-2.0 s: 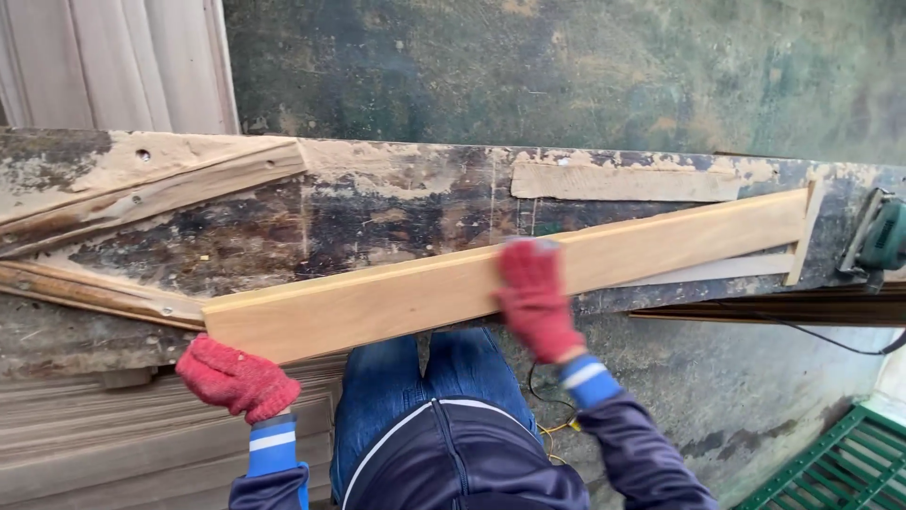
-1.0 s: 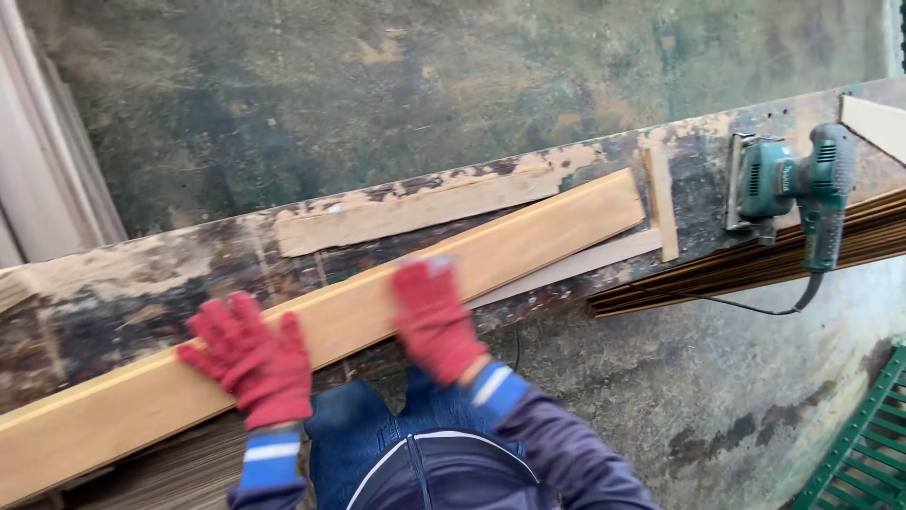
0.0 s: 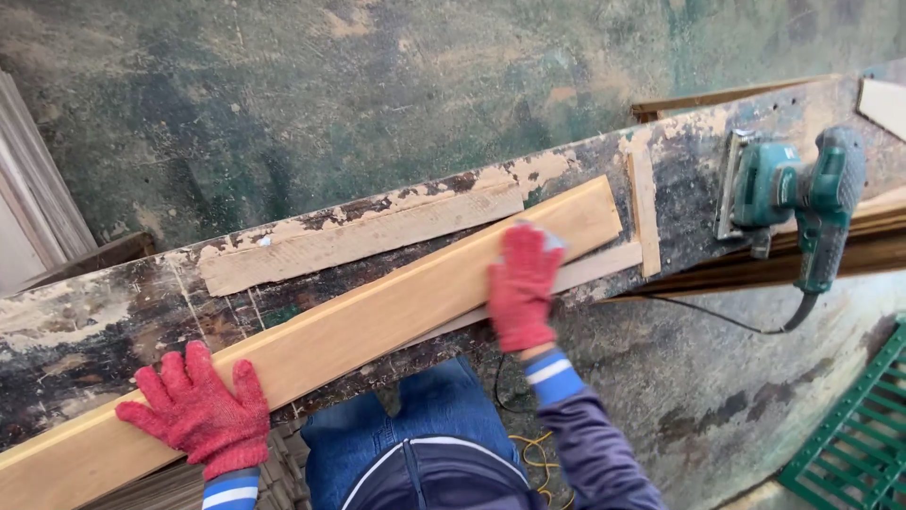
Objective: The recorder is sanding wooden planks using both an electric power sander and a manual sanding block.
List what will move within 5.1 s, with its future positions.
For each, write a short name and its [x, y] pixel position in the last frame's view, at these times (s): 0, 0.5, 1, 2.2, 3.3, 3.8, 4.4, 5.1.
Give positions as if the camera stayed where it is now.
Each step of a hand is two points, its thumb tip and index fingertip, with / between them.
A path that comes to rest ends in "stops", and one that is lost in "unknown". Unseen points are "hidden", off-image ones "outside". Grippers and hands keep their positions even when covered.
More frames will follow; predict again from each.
long light wooden plank: [275, 367] [275, 367] [274, 372] [273, 369] [274, 347] [257, 334] [232, 368] [232, 368]
small gray-blue sandpaper pad: [531, 246] [503, 254] [568, 232] [490, 266] [526, 230] [347, 244] [355, 286] [355, 286]
left hand: [249, 365]/[196, 348] [250, 364]/[201, 349] [248, 368]/[198, 353] [243, 365]/[194, 351] [219, 314]/[147, 328] [190, 302]/[120, 320] [407, 325]/[361, 313] [528, 353]/[466, 308]
right hand: [481, 279]/[497, 240] [465, 278]/[480, 240] [521, 248]/[547, 213] [467, 289]/[478, 246] [484, 277]/[463, 229] [346, 320]/[294, 297] [390, 187]/[299, 208] [470, 226]/[396, 187]

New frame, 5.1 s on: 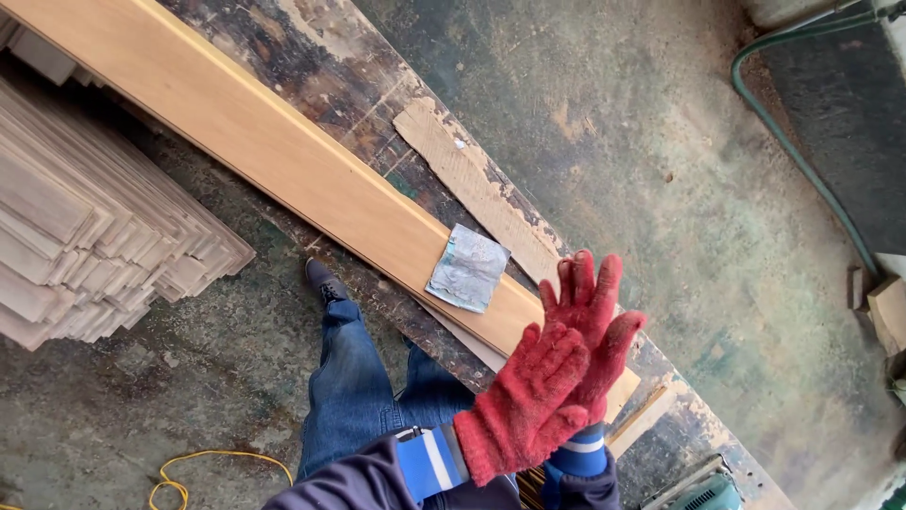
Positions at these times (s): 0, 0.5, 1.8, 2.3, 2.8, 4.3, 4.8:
long light wooden plank: [340, 200] [340, 188] [370, 206] [376, 208] [311, 183] outside outside
small gray-blue sandpaper pad: [467, 268] [457, 269] [453, 266] [569, 364] [538, 365] outside outside
left hand: [584, 419]/[583, 354] [396, 212]/[362, 170] [402, 193]/[382, 142] [401, 192]/[382, 141] [340, 183]/[311, 119] outside outside
right hand: [639, 321]/[604, 255] [415, 237]/[432, 189] [416, 235]/[429, 190] [557, 330]/[585, 300] [535, 330]/[565, 308] outside outside

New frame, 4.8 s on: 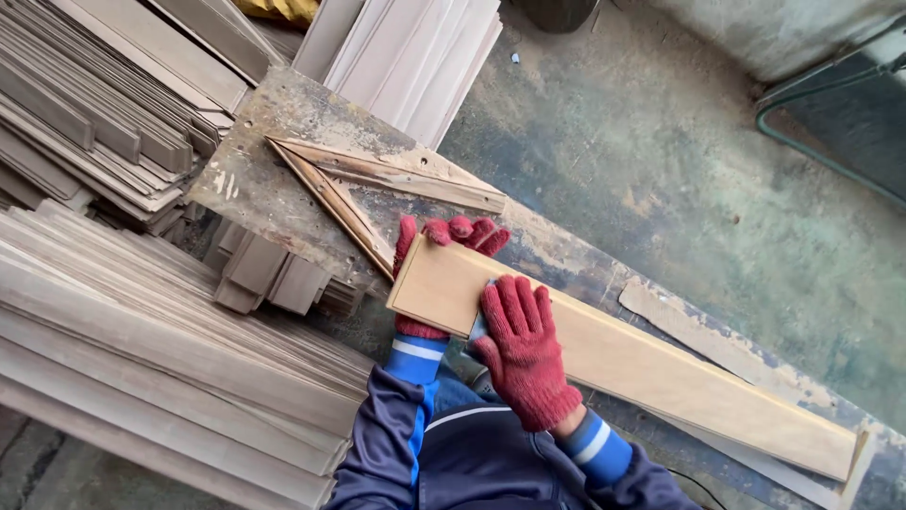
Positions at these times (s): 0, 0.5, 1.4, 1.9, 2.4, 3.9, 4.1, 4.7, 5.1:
long light wooden plank: [620, 360] [642, 354] [621, 341] [625, 326] [625, 324] [636, 340] [630, 332] [637, 327] [642, 344]
small gray-blue sandpaper pad: [500, 323] [510, 316] [533, 322] [482, 298] [455, 290] [615, 343] [728, 390] [733, 381] [757, 392]
left hand: [403, 219]/[437, 236] [407, 231]/[445, 236] [434, 263]/[421, 253] [431, 260]/[424, 256] [431, 251]/[426, 255] [542, 257]/[527, 234] [540, 258]/[528, 238] [546, 259]/[540, 237] [680, 334]/[667, 309]
right hand: [468, 339]/[482, 286] [472, 338]/[487, 288] [508, 343]/[516, 305] [445, 318]/[458, 278] [429, 307]/[442, 269] [595, 359]/[606, 320] [697, 393]/[711, 361] [705, 387]/[720, 357] [730, 396]/[740, 369]

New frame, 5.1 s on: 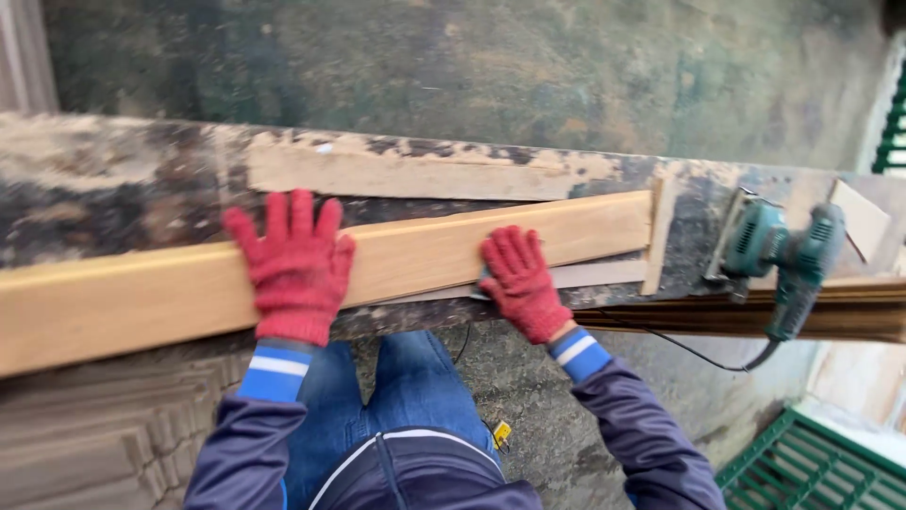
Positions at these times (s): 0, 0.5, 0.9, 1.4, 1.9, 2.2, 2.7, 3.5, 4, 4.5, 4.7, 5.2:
long light wooden plank: [283, 280] [357, 273] [364, 273] [360, 275] [328, 254] [244, 295] [21, 333] outside outside outside outside outside
small gray-blue sandpaper pad: [507, 265] [606, 252] [531, 269] [587, 270] [469, 274] [308, 316] outside outside outside outside outside outside
left hand: [343, 239]/[326, 206] [361, 250]/[349, 213] [365, 250]/[357, 213] [358, 250]/[351, 211] [330, 224]/[295, 175] [100, 284]/[31, 259] outside outside outside outside stops
right hand: [475, 283]/[478, 242] [566, 267]/[572, 226] [509, 289]/[508, 250] [567, 274]/[568, 241] [453, 284]/[441, 245] [296, 334]/[258, 294] outside outside outside outside outside outside

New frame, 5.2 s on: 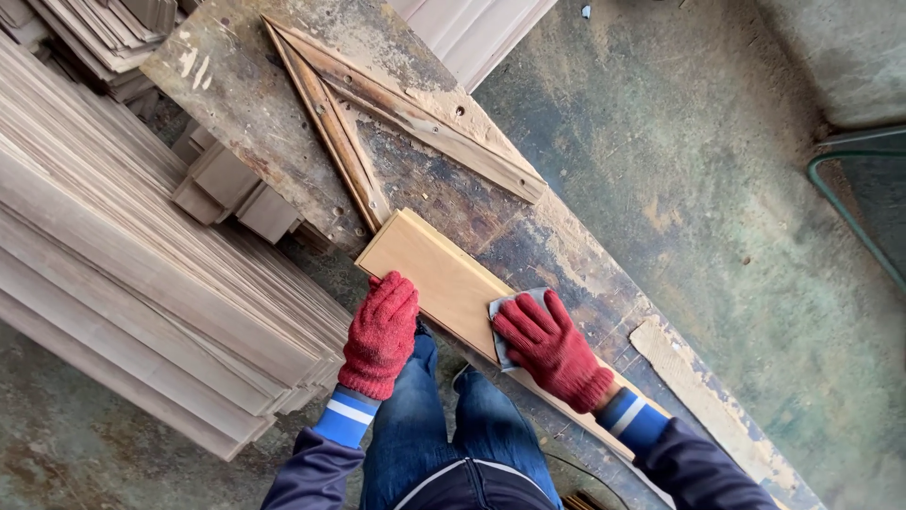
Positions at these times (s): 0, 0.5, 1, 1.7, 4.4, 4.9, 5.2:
long light wooden plank: [573, 378] [573, 374] [575, 375] [604, 399] [552, 426] [612, 488] [577, 454]
small gray-blue sandpaper pad: [521, 326] [511, 319] [518, 323] [600, 400] [671, 482] [691, 507] [674, 502]
left hand: [417, 302]/[418, 289] [416, 300]/[419, 287] [417, 301]/[421, 288] [416, 273]/[390, 239] unknown
right hand: [496, 354]/[491, 312] [488, 341]/[480, 305] [494, 340]/[486, 308] [575, 406]/[585, 378] [668, 471]/[686, 463] [682, 502]/[702, 487] [666, 492]/[689, 481]

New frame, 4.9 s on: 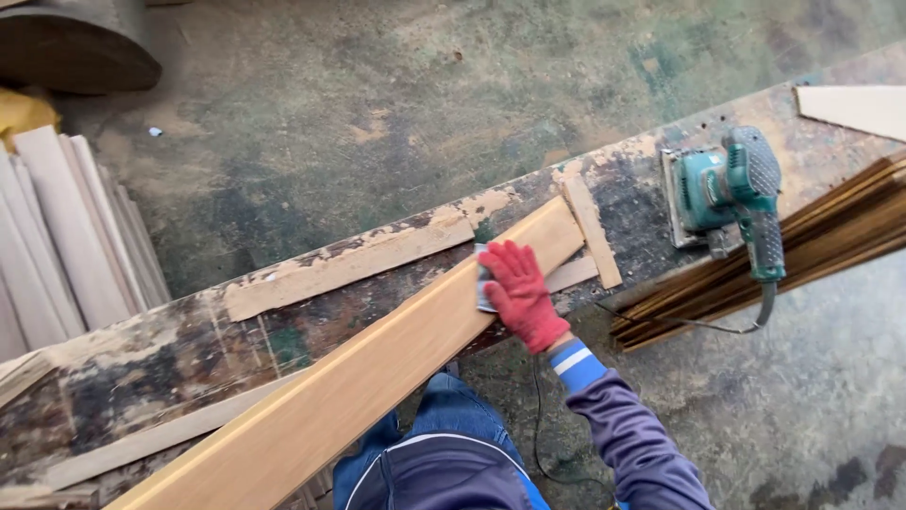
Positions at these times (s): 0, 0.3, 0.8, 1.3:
long light wooden plank: [333, 401] [269, 426] [205, 467] outside
small gray-blue sandpaper pad: [498, 276] [456, 307] [160, 480] outside
right hand: [481, 287]/[478, 254] [436, 313]/[437, 278] outside/[132, 471] outside

